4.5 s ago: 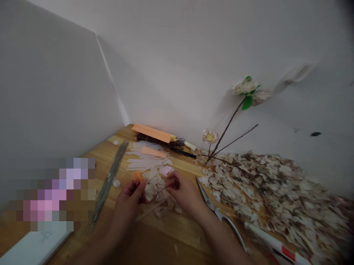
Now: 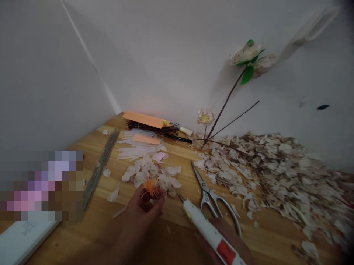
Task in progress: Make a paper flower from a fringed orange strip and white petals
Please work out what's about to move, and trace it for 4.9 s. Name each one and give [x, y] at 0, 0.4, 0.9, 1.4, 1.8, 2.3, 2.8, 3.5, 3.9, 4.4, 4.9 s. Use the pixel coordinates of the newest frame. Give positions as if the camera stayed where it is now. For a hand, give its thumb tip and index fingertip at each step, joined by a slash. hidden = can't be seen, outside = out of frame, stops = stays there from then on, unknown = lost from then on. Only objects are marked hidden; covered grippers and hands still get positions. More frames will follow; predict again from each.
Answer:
white and red hot glue gun: [213, 236] [202, 237] [198, 235] [197, 235] [195, 235] [196, 235] [195, 235] [230, 228] [199, 233] [194, 234] [240, 215]
right hand: [204, 229]/[202, 214] [193, 232]/[192, 223] [194, 229]/[193, 214] [191, 230]/[192, 230] [197, 236]/[192, 237] [197, 234]/[192, 237] [196, 234]/[192, 237] [210, 221]/[202, 215] [193, 228]/[193, 212] [195, 230]/[191, 236] [224, 218]/[219, 208]

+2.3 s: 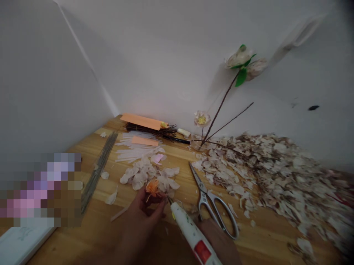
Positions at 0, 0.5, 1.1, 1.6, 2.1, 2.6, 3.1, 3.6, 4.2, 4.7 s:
orange fringed paper flower center: [152, 187] [152, 188] [151, 187] [152, 188] [152, 187] [150, 186] [151, 189] [155, 192] [168, 192] [182, 190]
white and red hot glue gun: [193, 235] [192, 235] [225, 227] [196, 233] [192, 234] [235, 214] [249, 204] stops
left hand: [167, 197]/[159, 189] [167, 196]/[159, 189] [167, 196]/[158, 190] [167, 196]/[160, 190] [165, 195]/[158, 190] [165, 196]/[156, 190] [165, 200]/[158, 192] [170, 202]/[163, 198] [170, 207]/[168, 197] [166, 201]/[160, 192]
right hand: [195, 235]/[191, 238] [195, 234]/[190, 238] [207, 221]/[200, 215] [192, 228]/[191, 213] [193, 230]/[189, 236] [221, 218]/[217, 208] [239, 207]/[235, 201] unknown

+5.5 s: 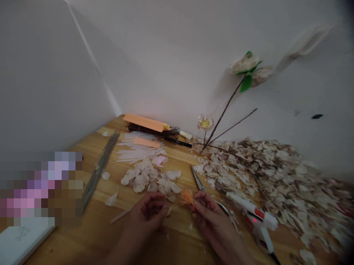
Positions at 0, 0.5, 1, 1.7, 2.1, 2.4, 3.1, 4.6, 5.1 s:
orange fringed paper flower center: [187, 197] [177, 202] [175, 202] [165, 211] [167, 211] [170, 207] [166, 206] stops
white petal: [169, 211] [169, 213] [169, 214] [168, 207] [169, 206] [171, 202] stops
left hand: [169, 207]/[163, 198] [170, 209]/[166, 199] [171, 211]/[167, 199] [170, 216]/[169, 203] [169, 214]/[169, 200] [173, 220]/[169, 197] [174, 213]/[164, 198] [174, 213]/[173, 216] [174, 212]/[171, 222]
right hand: [195, 204]/[197, 198] [185, 209]/[190, 204] [182, 211]/[190, 205] [176, 214]/[184, 210] [177, 214]/[185, 210] [179, 212]/[190, 207] [177, 216]/[189, 212] [176, 216]/[189, 214] [175, 217]/[188, 217]

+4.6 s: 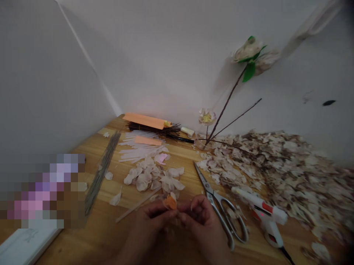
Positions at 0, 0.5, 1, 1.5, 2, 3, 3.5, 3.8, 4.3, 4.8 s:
orange fringed paper flower center: [171, 203] [169, 205] [174, 202] [174, 202] [169, 203] [175, 201] [187, 209] [187, 210] [184, 215] [187, 209]
white petal: [173, 197] [172, 199] [176, 195] [177, 196] [172, 200] [177, 195] [186, 201] [187, 204] [181, 211] [185, 203]
left hand: [178, 211]/[177, 214] [177, 210]/[175, 219] [180, 213]/[179, 207] [177, 208]/[179, 215] [173, 205]/[175, 214] [178, 211]/[177, 208] [192, 222]/[189, 219] unknown
right hand: [180, 214]/[194, 211] [179, 214]/[193, 214] [182, 211]/[196, 210] [183, 210]/[196, 211] [183, 215]/[192, 216] [184, 212]/[197, 211] [197, 222]/[207, 216] [198, 225]/[206, 217] [198, 229]/[202, 219] [198, 220]/[206, 216]

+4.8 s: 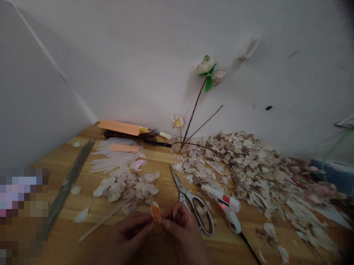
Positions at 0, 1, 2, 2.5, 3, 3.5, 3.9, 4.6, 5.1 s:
orange fringed paper flower center: [156, 213] [154, 216] [154, 214] [153, 213] [153, 215] [151, 217] [150, 217] [150, 214] [149, 222]
white petal: [154, 208] [153, 209] [153, 208] [153, 207] [153, 209] [151, 212] [152, 211] [153, 208] [145, 219]
left hand: [156, 224]/[158, 221] [155, 223]/[156, 229] [154, 223]/[155, 229] [154, 221]/[156, 226] [146, 214]/[147, 202] [145, 213]/[147, 208] [145, 212]/[147, 208] [143, 209]/[145, 207] [130, 201]/[126, 196]
right hand: [164, 223]/[174, 218] [160, 224]/[172, 220] [161, 222]/[172, 219] [159, 220]/[171, 220] [161, 220]/[172, 221] [159, 222]/[170, 224] [160, 222]/[170, 223] [160, 221]/[170, 220] [157, 226]/[162, 230]

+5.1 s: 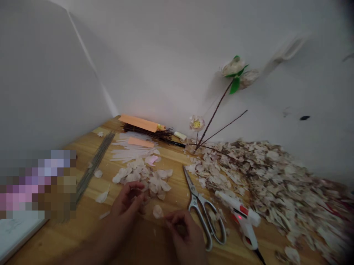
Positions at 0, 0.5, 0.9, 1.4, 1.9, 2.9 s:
orange fringed paper flower center: [161, 215] [166, 215] [164, 220] [166, 223] [165, 221] [167, 216]
white petal: [158, 211] [165, 210] [164, 214] [167, 217] [166, 216] hidden
left hand: [146, 191]/[142, 186] [155, 223]/[160, 204] [158, 225]/[161, 205] [158, 232]/[166, 216] [160, 231]/[167, 215] [163, 223]/[168, 209]
right hand: [169, 220]/[173, 225] [173, 228]/[180, 221] [173, 229]/[179, 221] [175, 229]/[180, 222] [174, 228]/[180, 223] [176, 223]/[183, 221]

